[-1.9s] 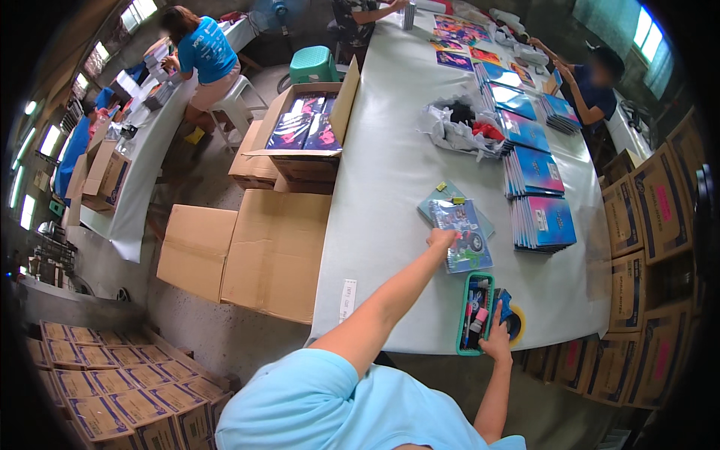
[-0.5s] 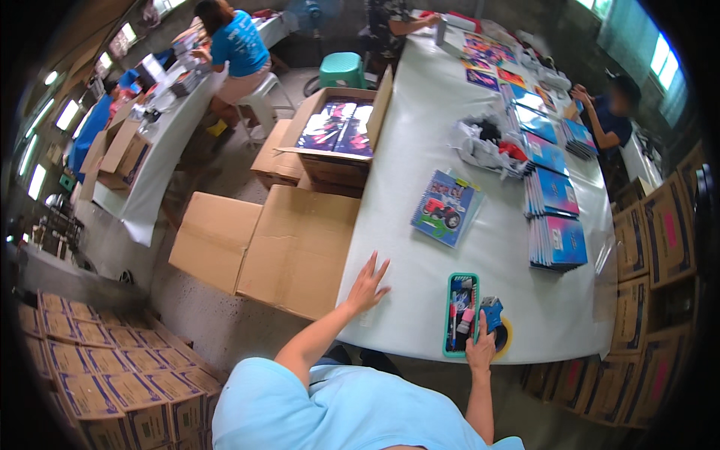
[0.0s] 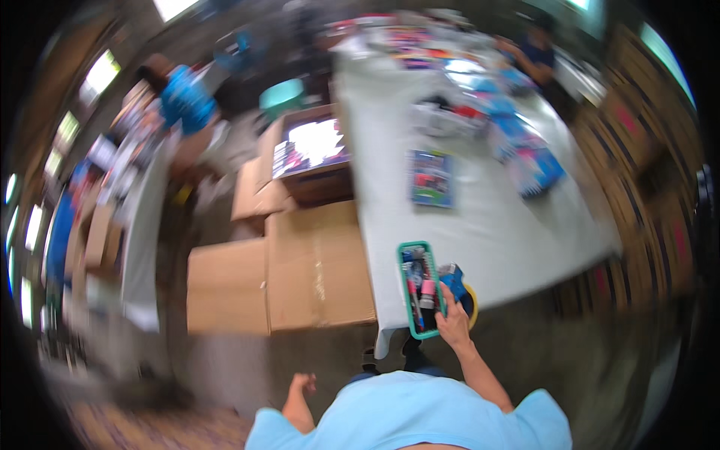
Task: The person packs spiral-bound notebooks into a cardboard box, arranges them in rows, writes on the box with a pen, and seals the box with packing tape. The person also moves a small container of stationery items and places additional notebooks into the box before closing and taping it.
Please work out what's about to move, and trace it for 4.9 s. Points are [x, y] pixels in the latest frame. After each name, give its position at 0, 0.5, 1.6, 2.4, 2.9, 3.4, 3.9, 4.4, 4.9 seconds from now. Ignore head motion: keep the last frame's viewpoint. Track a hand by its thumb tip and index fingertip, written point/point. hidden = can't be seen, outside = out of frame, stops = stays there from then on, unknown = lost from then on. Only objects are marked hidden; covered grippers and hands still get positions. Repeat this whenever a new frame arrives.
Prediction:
green stationery basket: [421, 289] [488, 405] outside outside outside [246, 316] [254, 294] [246, 292] [246, 292]
blue tape dispenser with yellow roll: [459, 295] [502, 425] outside outside outside [276, 329] [281, 304] stops
left hand: [316, 375]/[315, 382] [406, 328]/[403, 328] [510, 396]/[511, 389] [413, 414]/[405, 407] [292, 446]/[289, 444] [256, 432]/[256, 430] [213, 413]/[215, 413] [169, 326]/[170, 326] [176, 256]/[180, 257]
right hand: [440, 313]/[445, 284] [482, 405]/[507, 397] outside outside outside/[365, 438] [282, 321]/[277, 299] [282, 295]/[284, 275] [161, 263]/[164, 245] [211, 248]/[221, 253]

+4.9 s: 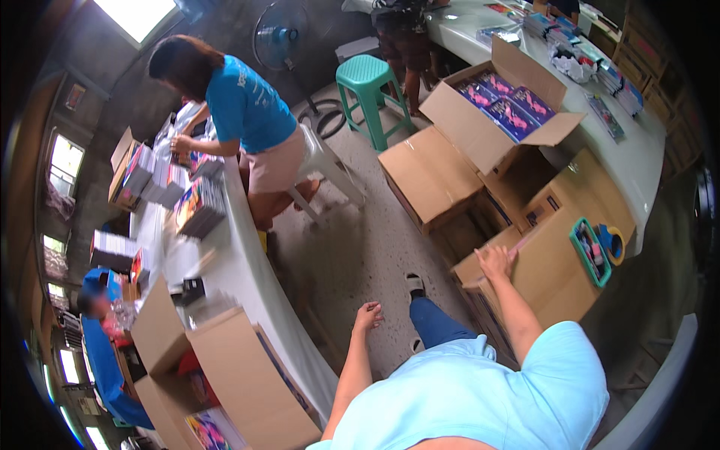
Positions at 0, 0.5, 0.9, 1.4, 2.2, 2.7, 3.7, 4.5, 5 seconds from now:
wrapped pack of purple Glam Girl notebooks: [501, 34] [501, 34] [501, 34] [501, 34] [458, 31] [423, 58] [500, 79] stops
left hand: [381, 305]/[378, 304] [335, 205]/[332, 203] [415, 88]/[410, 88] [487, 43]/[474, 45] [441, 35]/[447, 41] [423, 59]/[426, 69] [493, 87]/[509, 85] [499, 105]/[519, 106] [497, 113]/[524, 113]
right hand: [479, 251]/[489, 251] [479, 248]/[480, 245] [479, 204]/[476, 208] [450, 82]/[457, 82] [422, 96]/[431, 97] [416, 71]/[429, 92] [482, 87]/[490, 108] [488, 121]/[507, 122] [451, 112]/[464, 116]

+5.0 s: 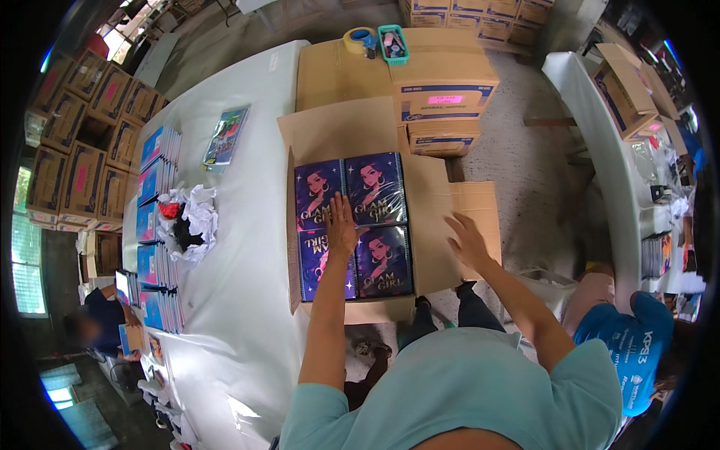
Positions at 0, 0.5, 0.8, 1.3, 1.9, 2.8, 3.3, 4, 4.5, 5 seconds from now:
left hand: [367, 230]/[342, 197] [369, 229]/[339, 196] [366, 225]/[336, 201] [366, 253]/[341, 232] [378, 250]/[355, 226] [422, 269]/[402, 250] [495, 268]/[479, 261] [476, 272]/[466, 279] [476, 274]/[464, 274] [490, 258]/[479, 256]
right hand: [450, 241]/[447, 217] [502, 331]/[506, 319] [504, 302]/[507, 289] [510, 328]/[514, 319] [501, 306]/[505, 296] [533, 273]/[533, 267] [563, 248]/[561, 250] [554, 230]/[554, 233] [545, 236]/[543, 235] [568, 245]/[566, 246]

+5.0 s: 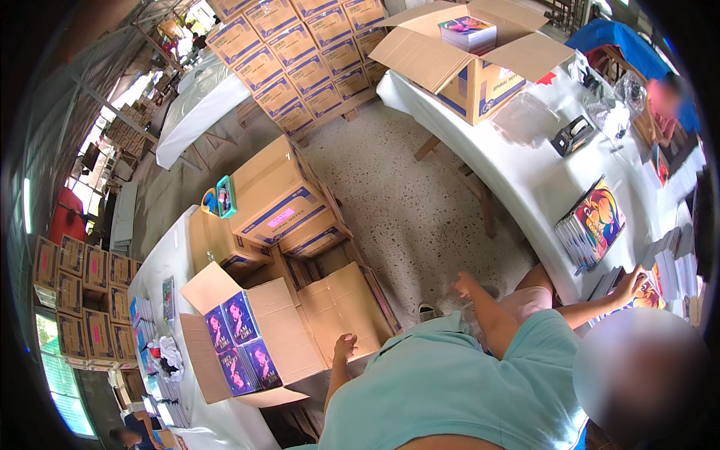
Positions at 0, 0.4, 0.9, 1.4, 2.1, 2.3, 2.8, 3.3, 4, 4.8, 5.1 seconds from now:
left hand: [356, 336]/[351, 336] [356, 347]/[351, 347] [336, 353]/[332, 347] [258, 369]/[258, 366] [257, 351]/[266, 348] [248, 335]/[255, 331] [287, 357]/[265, 352] [312, 378]/[288, 361] [315, 384]/[291, 366] [301, 379]/[282, 371] [280, 374]/[260, 367]
right hand: [454, 283]/[457, 282] [452, 275]/[458, 259] [439, 295]/[440, 291] [406, 299]/[404, 297] [378, 345]/[383, 338] [387, 346]/[392, 337] [344, 352]/[347, 322] outside outside [342, 372]/[328, 349] [425, 352]/[430, 344]

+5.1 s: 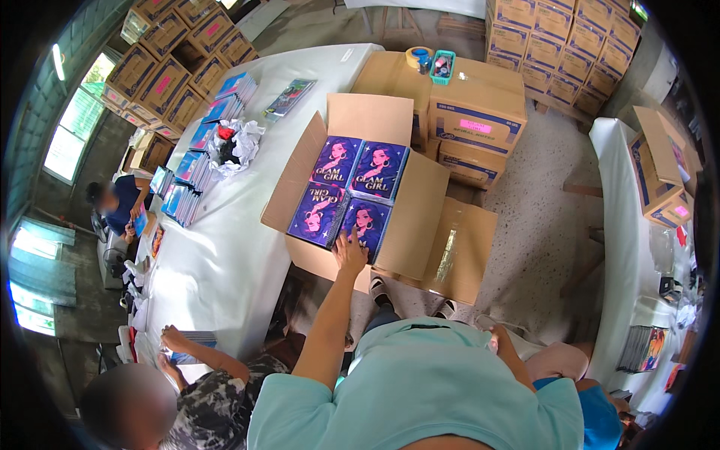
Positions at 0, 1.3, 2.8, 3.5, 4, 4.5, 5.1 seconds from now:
left hand: [356, 259]/[341, 236] [343, 229]/[332, 200] [335, 294]/[306, 287] [320, 299]/[307, 296] [342, 279]/[328, 252] [343, 281]/[330, 254] [268, 263]/[245, 279]
right hand: [473, 332]/[478, 329] [442, 309]/[452, 300] [421, 272]/[422, 258] [390, 279]/[374, 249] [392, 283]/[376, 250] [390, 282]/[375, 249] [386, 286]/[370, 256]

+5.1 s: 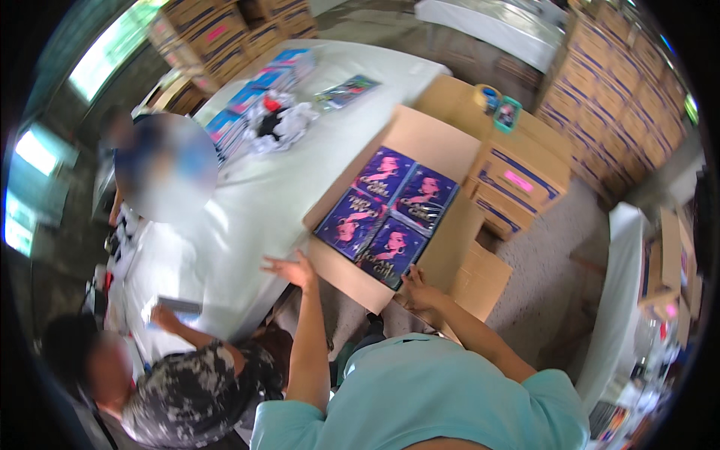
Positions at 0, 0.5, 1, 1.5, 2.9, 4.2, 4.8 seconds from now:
left hand: [302, 248]/[271, 256] [372, 255]/[355, 223] [389, 224]/[383, 185] [383, 224]/[383, 184] [420, 302]/[421, 274] [303, 205]/[272, 203] [307, 211]/[310, 227]
right hand: [410, 309]/[404, 276] [435, 301]/[449, 276] [456, 372]/[464, 368] [454, 366]/[462, 361] [487, 359]/[490, 357] [443, 158]/[454, 135] [423, 173]/[433, 141]

